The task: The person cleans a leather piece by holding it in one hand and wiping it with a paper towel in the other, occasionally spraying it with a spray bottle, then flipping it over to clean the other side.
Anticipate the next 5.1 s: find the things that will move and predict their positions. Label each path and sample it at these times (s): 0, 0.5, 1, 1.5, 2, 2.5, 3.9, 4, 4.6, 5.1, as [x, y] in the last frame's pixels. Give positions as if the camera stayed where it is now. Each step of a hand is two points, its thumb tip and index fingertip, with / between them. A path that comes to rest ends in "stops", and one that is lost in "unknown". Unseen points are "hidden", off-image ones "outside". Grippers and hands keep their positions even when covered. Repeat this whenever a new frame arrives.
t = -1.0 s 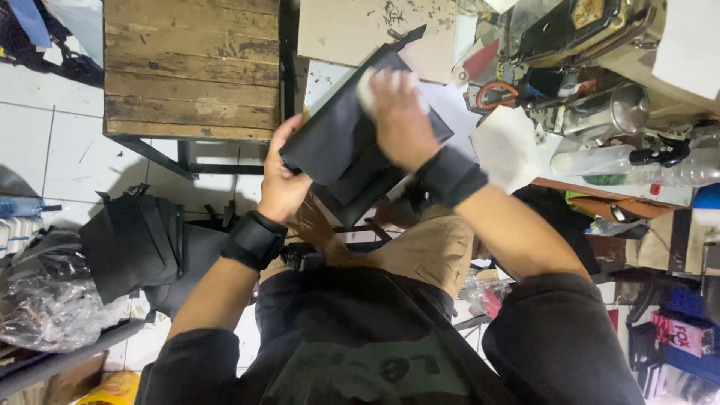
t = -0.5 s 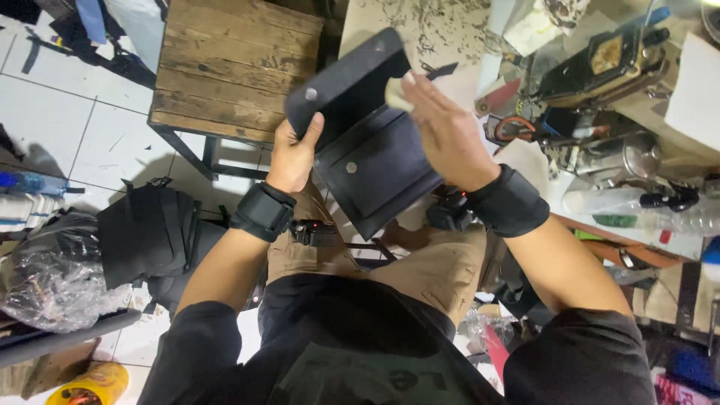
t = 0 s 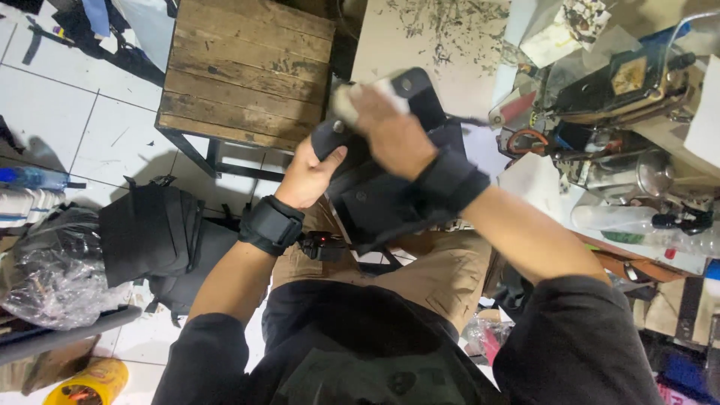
black leather clutch wallet: [388, 163] [390, 164] [394, 169] [401, 168] [389, 169] [417, 184] [453, 161] [456, 154] [475, 161] [487, 152]
folded white paper towel: [351, 101] [400, 103] [417, 91] [343, 129] [400, 110] [421, 124] [550, 87] [562, 80] [578, 118] [607, 104]
left hand: [345, 149]/[349, 124] [344, 143]/[349, 119] [347, 144]/[349, 124] [346, 149]/[346, 126] [353, 150]/[356, 131] [397, 170]/[407, 138] [397, 145]/[403, 104] [394, 137]/[399, 97] [408, 126]/[409, 98] [434, 103]/[443, 69]
right hand: [377, 129]/[349, 95] [416, 123]/[394, 94] [428, 115]/[417, 82] [362, 156]/[338, 131] [404, 137]/[392, 108] [423, 173]/[389, 146] [548, 115]/[564, 80] [557, 109]/[573, 72] [575, 122]/[584, 101] [595, 106]/[601, 88]

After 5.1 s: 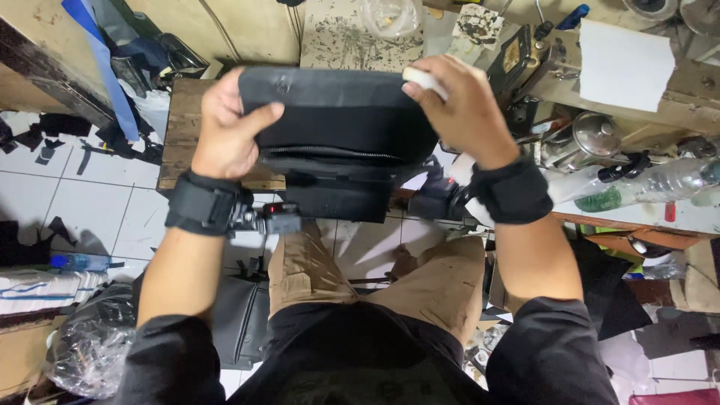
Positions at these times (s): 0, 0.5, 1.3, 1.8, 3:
black leather clutch wallet: [340, 141] [367, 122] [337, 147] [304, 149] [296, 153]
folded white paper towel: [424, 81] [463, 58] [441, 140] [335, 112] [226, 128]
left hand: [281, 109]/[273, 81] [278, 158]/[271, 168] [260, 147]/[265, 148] [248, 157]/[258, 147] [229, 163]/[245, 147]
right hand: [415, 84]/[414, 69] [454, 59]/[454, 51] [435, 143]/[436, 138] [360, 124]/[328, 95] [251, 128]/[223, 115]

